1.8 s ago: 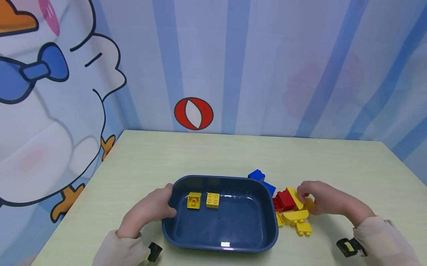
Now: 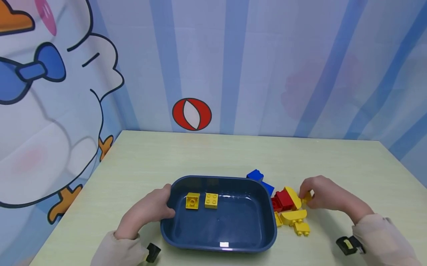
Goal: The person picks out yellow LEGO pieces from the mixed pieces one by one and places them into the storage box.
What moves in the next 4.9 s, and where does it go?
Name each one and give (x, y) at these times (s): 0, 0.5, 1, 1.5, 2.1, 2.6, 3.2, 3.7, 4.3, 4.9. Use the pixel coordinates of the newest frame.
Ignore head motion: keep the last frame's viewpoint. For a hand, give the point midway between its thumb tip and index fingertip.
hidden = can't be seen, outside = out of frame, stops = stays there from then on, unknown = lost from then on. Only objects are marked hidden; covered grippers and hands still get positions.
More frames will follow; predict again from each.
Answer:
small yellow LEGO brick: (307, 197) (299, 188) (274, 181) (243, 185) (224, 197) (222, 203) stops
right hand: (294, 197) (288, 189) (266, 185) (239, 188) (221, 196) (221, 199) stops

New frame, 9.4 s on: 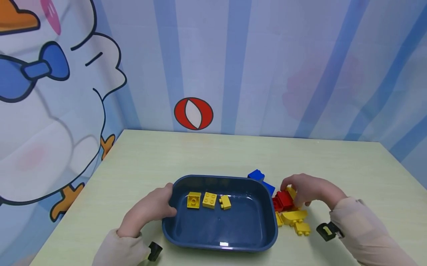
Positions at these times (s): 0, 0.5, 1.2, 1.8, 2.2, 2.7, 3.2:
long curved yellow LEGO piece: (293, 195) (293, 195) (294, 194) (295, 193) (295, 191) (293, 186) hidden

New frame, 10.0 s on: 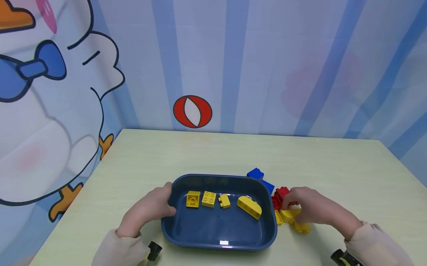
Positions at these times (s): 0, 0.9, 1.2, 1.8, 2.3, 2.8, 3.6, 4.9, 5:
long curved yellow LEGO piece: (291, 215) (291, 214) (291, 213) (291, 213) (294, 208) (293, 197) (268, 196) (246, 226) (245, 227)
right hand: (284, 212) (281, 213) (282, 212) (282, 212) (286, 207) (284, 198) (263, 196) (242, 224) (242, 225)

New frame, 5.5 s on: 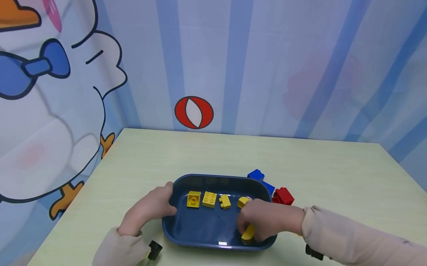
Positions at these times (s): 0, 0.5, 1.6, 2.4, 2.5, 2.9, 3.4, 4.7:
yellow LEGO block: (279, 219) (279, 219) (279, 219) (279, 219) (279, 219) (279, 219) (279, 219) (284, 208)
right hand: (244, 230) (245, 232) (251, 220) (275, 212) (277, 213) (272, 217) (265, 219) (277, 209)

